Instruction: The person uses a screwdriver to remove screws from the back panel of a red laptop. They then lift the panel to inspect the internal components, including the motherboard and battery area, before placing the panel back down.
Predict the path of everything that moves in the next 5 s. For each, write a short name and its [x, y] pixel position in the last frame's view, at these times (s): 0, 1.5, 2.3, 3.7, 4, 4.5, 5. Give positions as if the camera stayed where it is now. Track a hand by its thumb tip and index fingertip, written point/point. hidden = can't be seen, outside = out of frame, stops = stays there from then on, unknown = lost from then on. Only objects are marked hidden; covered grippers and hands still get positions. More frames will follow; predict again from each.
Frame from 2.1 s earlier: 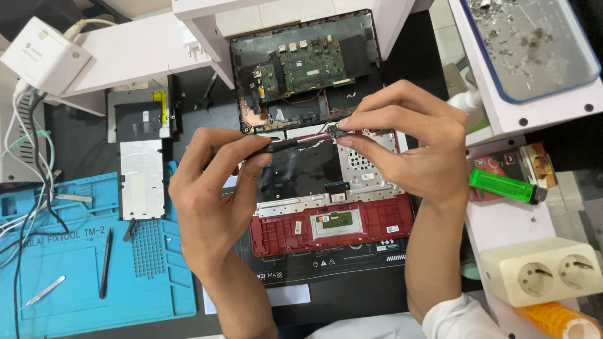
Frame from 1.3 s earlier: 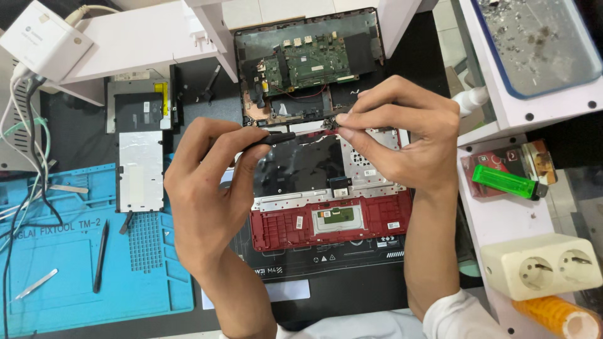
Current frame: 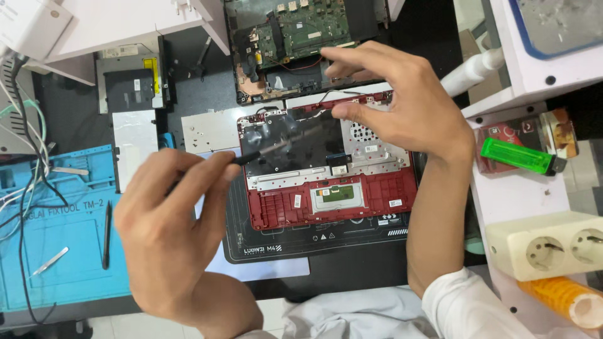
black-handled precision screwdriver: [253, 156] hidden [308, 192] hidden hidden [316, 187] [269, 218]
left hand: [234, 167]/[226, 154] [288, 215]/[302, 187] [286, 212]/[286, 201] [280, 213]/[286, 193] [300, 204]/[301, 189] [284, 211]/[293, 192] [251, 227]/[249, 218]
right hand: [340, 107]/[334, 58] [343, 96]/[347, 42] [344, 98]/[347, 46] [330, 208]/[321, 188] [328, 209]/[320, 187] [327, 207]/[322, 187] [325, 206]/[326, 200]

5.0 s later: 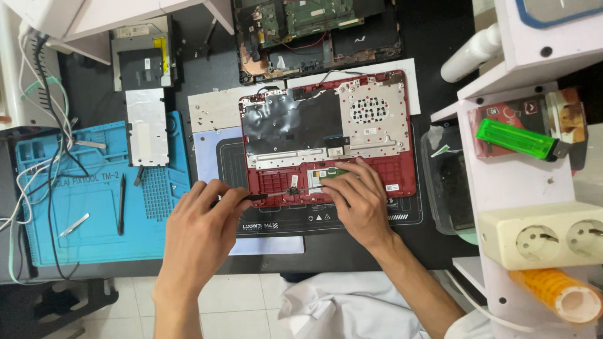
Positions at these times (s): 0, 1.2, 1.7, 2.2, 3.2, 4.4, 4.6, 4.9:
black-handled precision screwdriver: [264, 196] [279, 189] [192, 178] [189, 172] [273, 206] [275, 195] [272, 179] [269, 175]
left hand: [246, 203]/[244, 195] [269, 203]/[265, 200] [187, 195]/[185, 195] [183, 190]/[181, 191] [260, 213]/[253, 204] [254, 211]/[258, 187] [238, 204]/[251, 178] [243, 200]/[251, 174]
right hand: [326, 188]/[326, 182] [330, 188]/[325, 181] [323, 191]/[316, 186] [325, 191]/[316, 184] [342, 186]/[339, 171] [339, 190]/[339, 167] [334, 186]/[333, 167] [334, 185]/[333, 168]

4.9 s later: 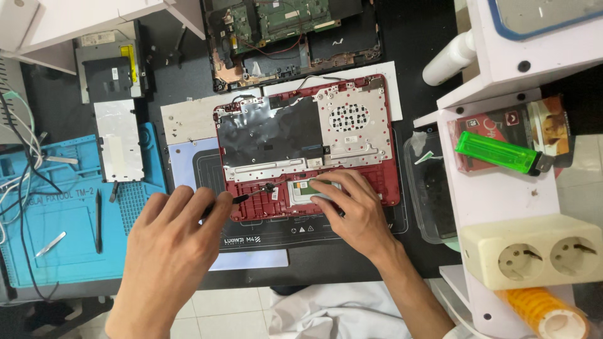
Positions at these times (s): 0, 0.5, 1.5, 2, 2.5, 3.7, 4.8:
black-handled precision screwdriver: [244, 198] [253, 207] [249, 200] [251, 196] [275, 188] [268, 189] [137, 206]
left hand: [216, 227]/[223, 199] [227, 228]/[226, 205] [215, 231]/[228, 205] [223, 222]/[232, 195] [244, 230]/[251, 208] [238, 227]/[250, 202] [128, 223]/[124, 220]
right hand: [316, 200]/[314, 184] [314, 197]/[313, 179] [308, 204]/[305, 180] [305, 205]/[296, 183] [305, 205]/[297, 185] [306, 202]/[297, 181] [223, 160]/[227, 160]

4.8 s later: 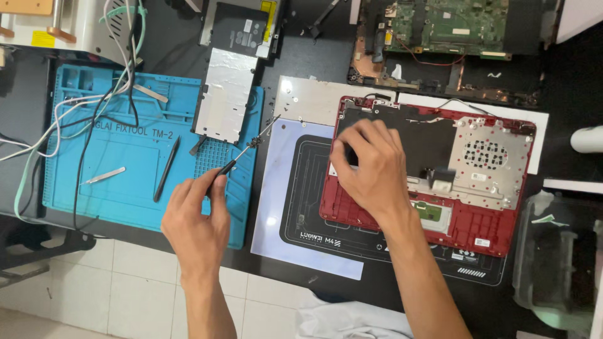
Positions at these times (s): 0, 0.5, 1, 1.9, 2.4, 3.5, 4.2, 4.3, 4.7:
black-handled precision screwdriver: [234, 161] [240, 150] [244, 152] [243, 158] [305, 214] [398, 233] [432, 206] [434, 206] [483, 226]
left hand: [220, 176]/[217, 171] [230, 161]/[226, 154] [234, 163]/[231, 156] [231, 169]/[228, 164] [285, 220]/[286, 206] [381, 241]/[391, 222] [399, 215]/[408, 206] [398, 214]/[408, 204] [445, 230]/[449, 223]
right hand: [338, 145]/[343, 146] [309, 116]/[305, 110] [309, 120]/[303, 106] [302, 121]/[302, 115] [387, 205]/[394, 199] [424, 231]/[434, 224] [439, 217]/[443, 203] stops

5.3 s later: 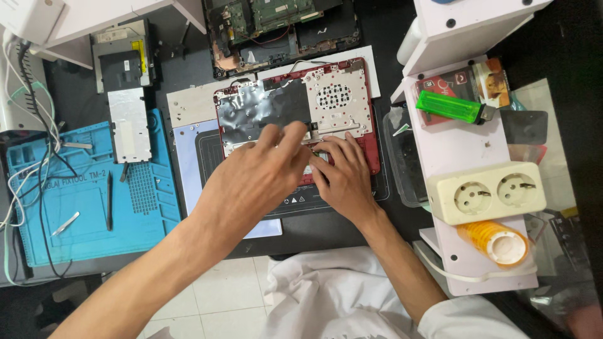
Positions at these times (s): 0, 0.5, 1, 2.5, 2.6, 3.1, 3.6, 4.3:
black-handled precision screwdriver: hidden hidden [254, 162] [122, 162] [126, 167] [159, 190] [223, 194] [251, 160]
left hand: [279, 168]/[281, 154] [284, 165]/[283, 153] [236, 173]/[241, 158] [109, 174]/[107, 171] [113, 181]/[110, 177] [141, 199]/[136, 193] [210, 207]/[203, 202] [229, 178]/[234, 168]
right hand: [313, 166]/[310, 155] [313, 165]/[307, 153] [299, 162]/[301, 156] [186, 134]/[181, 115] [186, 135]/[183, 117] [236, 160]/[236, 153] [294, 184]/[293, 164] [302, 177]/[293, 157]

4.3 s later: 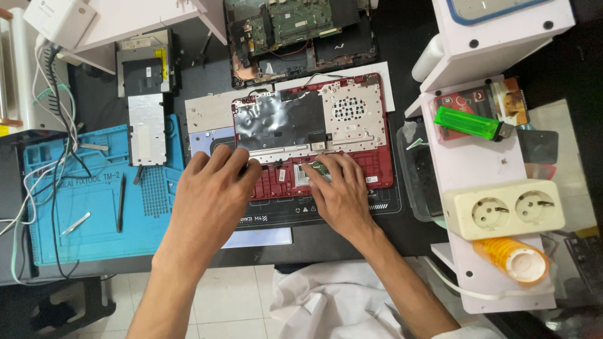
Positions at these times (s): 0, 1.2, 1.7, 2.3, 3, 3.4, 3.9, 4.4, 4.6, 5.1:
black-handled precision screwdriver: [266, 165] [294, 156] hidden hidden hidden hidden hidden [187, 154] [175, 184] [158, 179]
left hand: [243, 183]/[248, 172] [265, 180]/[271, 161] [257, 184]/[273, 154] [260, 180]/[260, 167] [267, 170]/[262, 165] [268, 165]/[264, 156] [273, 165]/[269, 161] [171, 167]/[169, 173] [164, 199]/[165, 201] [151, 191]/[151, 192]
right hand: [313, 185]/[305, 164] [313, 182]/[301, 162] [314, 184]/[302, 162] [313, 183]/[305, 164] [311, 184]/[309, 171] [308, 193]/[310, 179] [306, 194]/[309, 184] [304, 199]/[306, 182] [299, 203]/[298, 170] [300, 202]/[297, 172]

